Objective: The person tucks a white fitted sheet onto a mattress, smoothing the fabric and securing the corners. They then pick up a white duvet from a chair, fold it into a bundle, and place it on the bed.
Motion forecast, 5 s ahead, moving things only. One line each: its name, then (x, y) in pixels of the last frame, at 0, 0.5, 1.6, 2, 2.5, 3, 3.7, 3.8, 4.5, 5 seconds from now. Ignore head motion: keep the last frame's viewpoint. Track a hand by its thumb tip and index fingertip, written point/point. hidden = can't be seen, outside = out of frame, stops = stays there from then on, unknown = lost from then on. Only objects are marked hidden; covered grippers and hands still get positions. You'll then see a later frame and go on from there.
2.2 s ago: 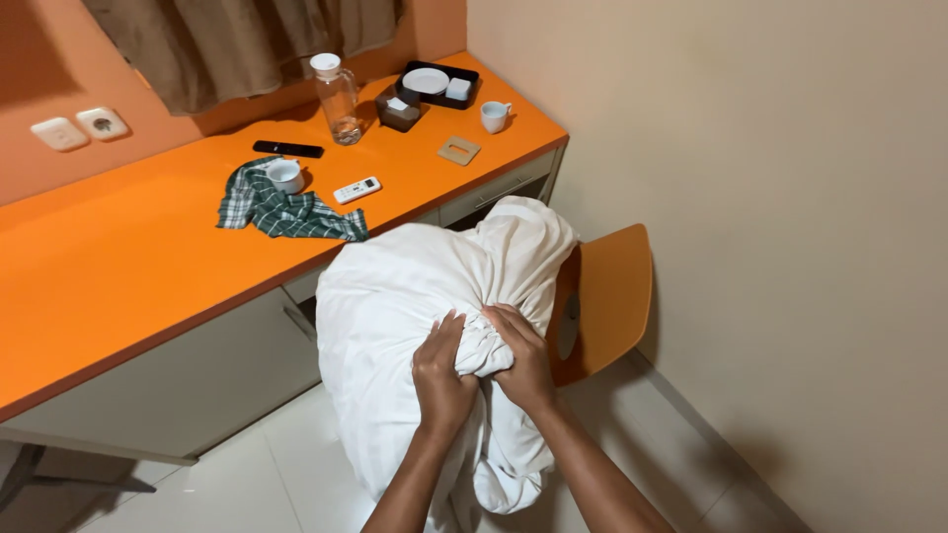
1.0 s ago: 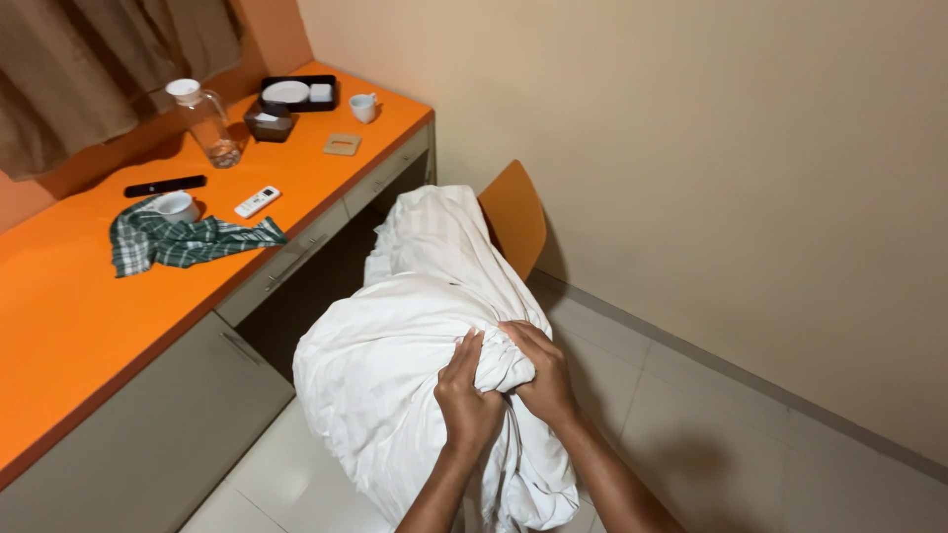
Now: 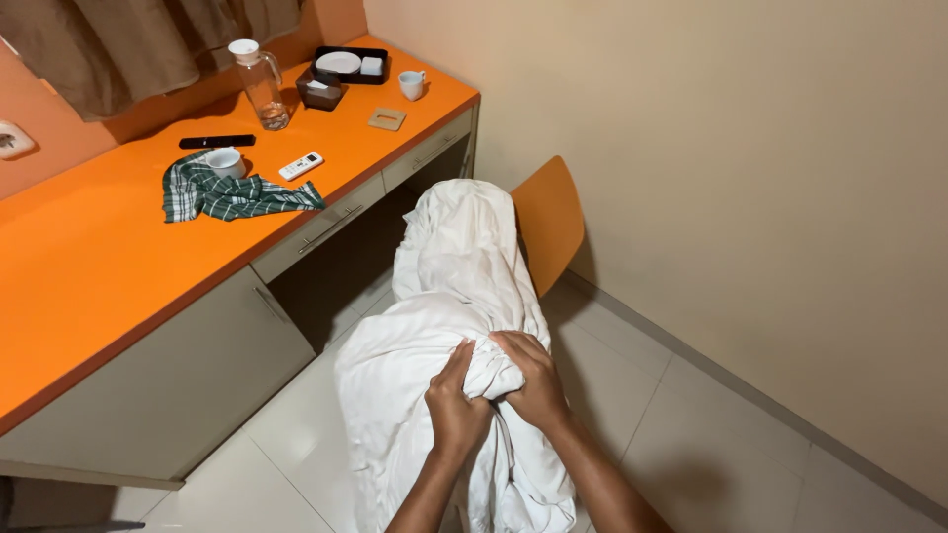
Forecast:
white duvet: (452, 363) (439, 292) (461, 287) (461, 298) (462, 305) (455, 298) stops
left hand: (473, 391)/(468, 342) (452, 308)/(455, 270) (467, 293)/(458, 263) (474, 303)/(460, 275) (469, 307)/(460, 279) (471, 313)/(457, 285) stops
right hand: (505, 379)/(493, 335) (486, 296)/(473, 260) (479, 286)/(473, 260) (481, 300)/(475, 274) (476, 306)/(475, 283) (469, 262)/(479, 233) (469, 266)/(469, 251) (473, 274)/(465, 261) (472, 279)/(473, 266) (476, 275)/(474, 257)

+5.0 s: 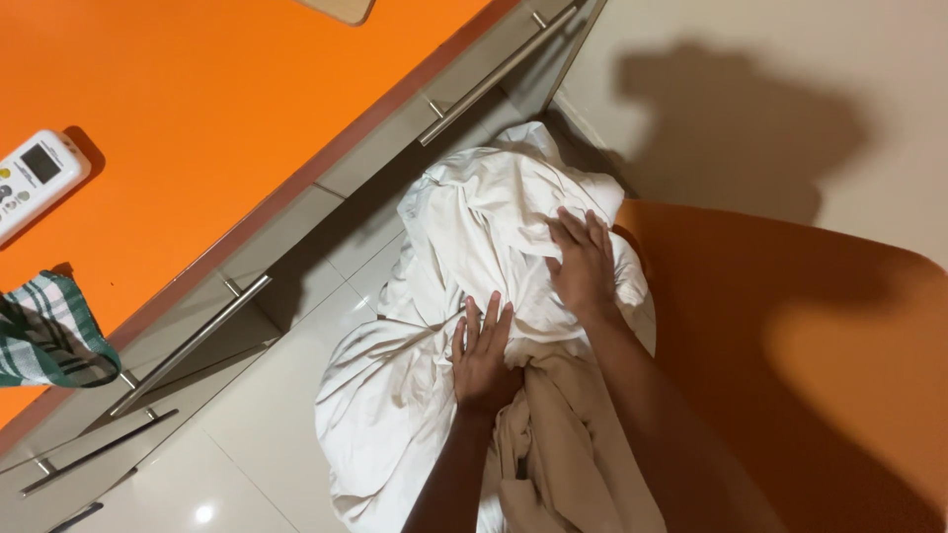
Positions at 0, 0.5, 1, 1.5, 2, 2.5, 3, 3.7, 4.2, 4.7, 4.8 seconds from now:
white duvet: (489, 329) (487, 334) (495, 340) (490, 343) (489, 321) (489, 306) (486, 306) (486, 306) (482, 326) (496, 320) (495, 317)
left hand: (516, 360)/(505, 303) (525, 356)/(499, 301) (527, 356)/(511, 295) (526, 348)/(510, 288) (522, 344)/(509, 283) (513, 330)/(503, 279) (521, 332)/(502, 279) (523, 340)/(502, 276) (514, 346)/(490, 275) (465, 253)/(404, 217) (465, 248)/(395, 210)
right hand: (547, 262)/(549, 220) (567, 296)/(552, 264) (576, 364)/(563, 348) (594, 293)/(596, 258) (520, 259)/(518, 219) (581, 186)/(560, 156) (515, 262)/(493, 197) (524, 218)/(503, 197) (500, 280)/(502, 232) (525, 339)/(496, 262) (520, 330)/(497, 258)

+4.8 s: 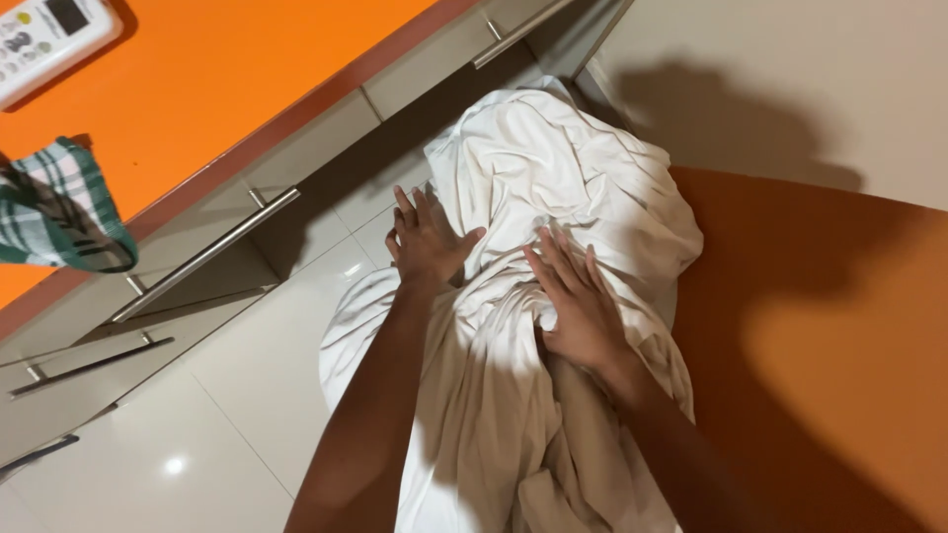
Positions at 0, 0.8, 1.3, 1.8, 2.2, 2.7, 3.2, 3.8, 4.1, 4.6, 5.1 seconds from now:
white duvet: (511, 308) (513, 317) (518, 358) (528, 392) (526, 396) (526, 380) (540, 352) (533, 348) (531, 348) (528, 344) (556, 436)
left hand: (482, 234)/(412, 188) (473, 255)/(439, 227) (501, 358)/(483, 338) (583, 410)/(509, 351) (531, 401)/(507, 351) (547, 381)/(513, 330) (573, 346)/(513, 291) (561, 342)/(525, 302) (561, 345)/(524, 288) (546, 329)/(524, 282) (555, 427)/(524, 369)
right hand: (539, 324)/(525, 246) (551, 318)/(548, 252) (550, 333)/(502, 291) (587, 387)/(507, 310) (572, 389)/(550, 340) (560, 337)/(532, 301) (585, 336)/(561, 293) (564, 336)/(518, 264) (574, 326)/(529, 274) (566, 312)/(537, 276) (583, 400)/(548, 353)

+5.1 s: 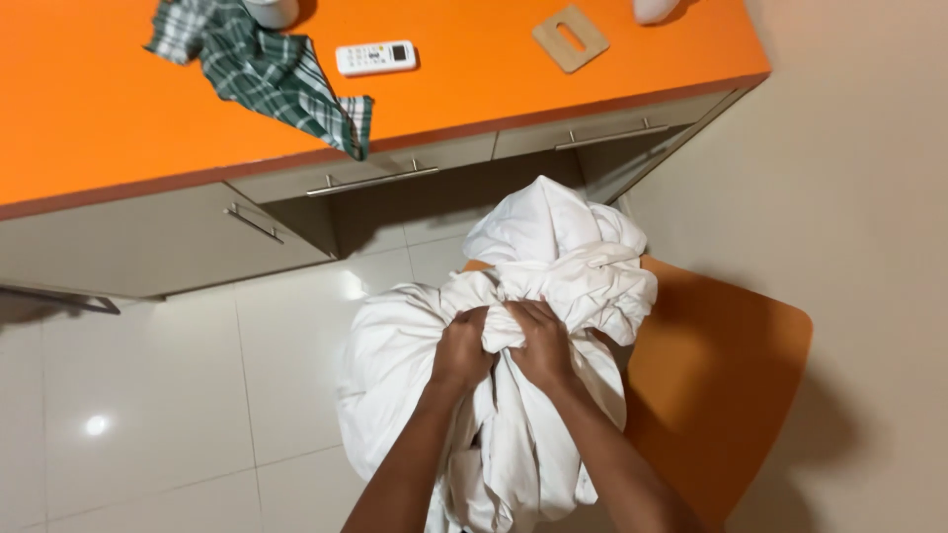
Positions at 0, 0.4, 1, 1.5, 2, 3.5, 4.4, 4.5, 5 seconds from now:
white duvet: (492, 352) (490, 416) outside outside outside outside outside outside outside
left hand: (493, 348)/(490, 308) (465, 421)/(474, 370) outside outside outside unknown
right hand: (516, 340)/(508, 302) (514, 413)/(496, 367) outside outside outside unknown

